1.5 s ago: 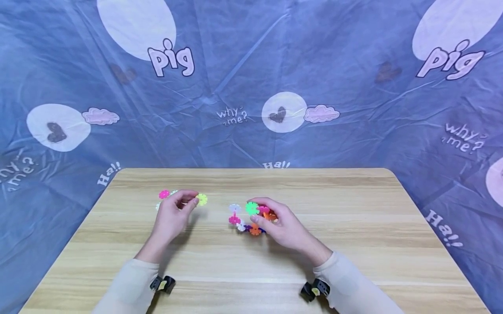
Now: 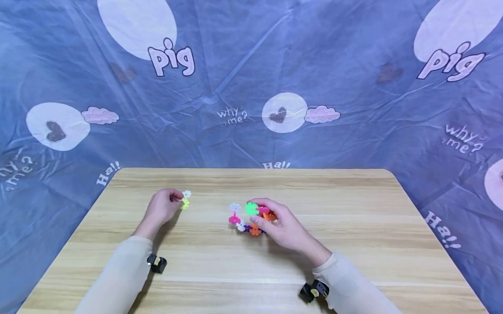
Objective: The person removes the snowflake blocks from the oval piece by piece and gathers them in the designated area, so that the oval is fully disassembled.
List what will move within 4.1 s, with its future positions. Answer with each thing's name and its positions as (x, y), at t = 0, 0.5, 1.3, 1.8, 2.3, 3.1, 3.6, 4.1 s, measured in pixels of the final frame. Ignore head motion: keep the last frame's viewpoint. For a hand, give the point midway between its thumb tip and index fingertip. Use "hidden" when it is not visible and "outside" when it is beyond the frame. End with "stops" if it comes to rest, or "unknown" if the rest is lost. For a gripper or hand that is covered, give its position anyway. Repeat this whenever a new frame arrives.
left hand: (184, 203) (185, 203) (200, 203) (219, 209) (237, 210) (249, 211) (246, 209) (251, 208)

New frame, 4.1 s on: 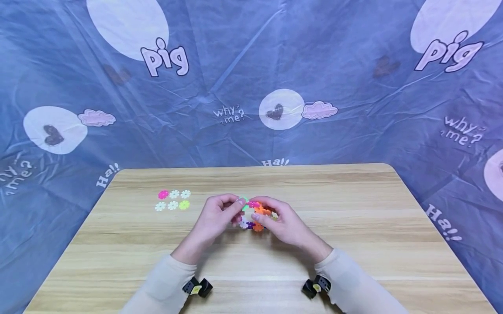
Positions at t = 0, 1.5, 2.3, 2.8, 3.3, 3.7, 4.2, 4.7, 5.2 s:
green snowflake block: (246, 206) (230, 198) (210, 195) (201, 193) stops
left hand: (249, 207) (233, 200) (210, 197) (200, 194) (195, 191) (195, 193) (195, 193) (201, 189) (213, 193)

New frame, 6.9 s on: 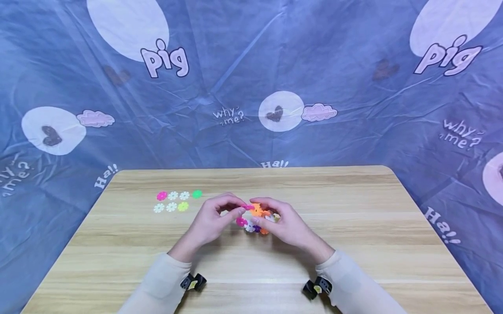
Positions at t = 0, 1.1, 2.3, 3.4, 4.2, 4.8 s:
pink snowflake block: (247, 207) (241, 204) (238, 203) (221, 198) (205, 197) (197, 199)
left hand: (250, 211) (249, 209) (245, 207) (221, 198) (203, 197) (196, 198)

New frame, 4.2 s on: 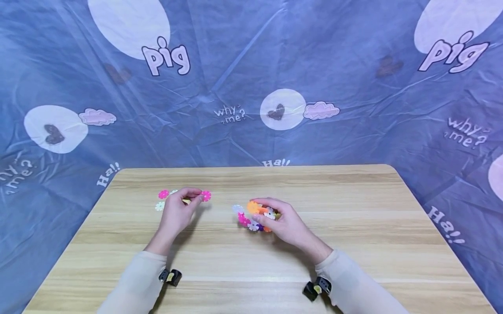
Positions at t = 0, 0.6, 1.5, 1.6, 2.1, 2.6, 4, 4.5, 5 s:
pink snowflake block: (206, 196) (198, 198) (199, 203) (199, 204) hidden hidden (200, 205) stops
light orange snowflake block: (254, 208) (252, 208) (253, 208) (253, 208) (250, 209) (249, 211) (245, 210) stops
dark orange snowflake block: (263, 210) (261, 210) (262, 211) (262, 211) (260, 211) (259, 213) (254, 211) stops
left hand: (205, 196) (198, 197) (199, 203) (199, 202) (207, 201) (225, 207) (243, 215) (246, 212) (249, 214)

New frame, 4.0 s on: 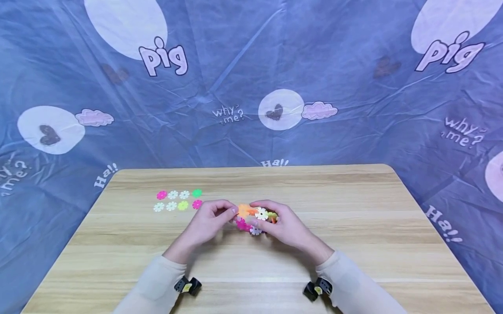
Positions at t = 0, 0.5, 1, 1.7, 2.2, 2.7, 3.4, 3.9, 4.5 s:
light orange snowflake block: (244, 210) (243, 210) (240, 209) (240, 210) (240, 210) (238, 209) (222, 201) (211, 193) (210, 193)
left hand: (241, 215) (245, 212) (247, 214) (247, 214) (247, 215) (242, 214) (222, 202) (211, 195) (211, 194)

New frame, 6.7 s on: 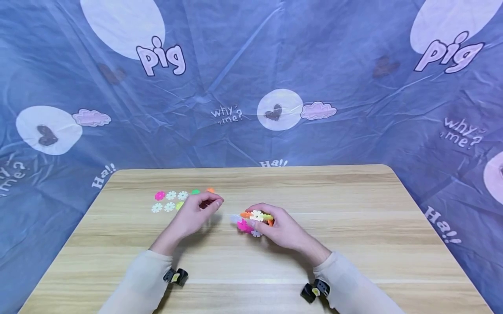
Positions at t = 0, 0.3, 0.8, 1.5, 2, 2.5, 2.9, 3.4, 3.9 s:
dark orange snowflake block: (245, 215) (247, 215) (244, 216) (240, 213) (240, 209) (239, 209) (238, 208) (237, 208) (233, 207)
left hand: (225, 204) (238, 213) (248, 223) (249, 219) (249, 213) (249, 214) (247, 212) (247, 212) (237, 209)

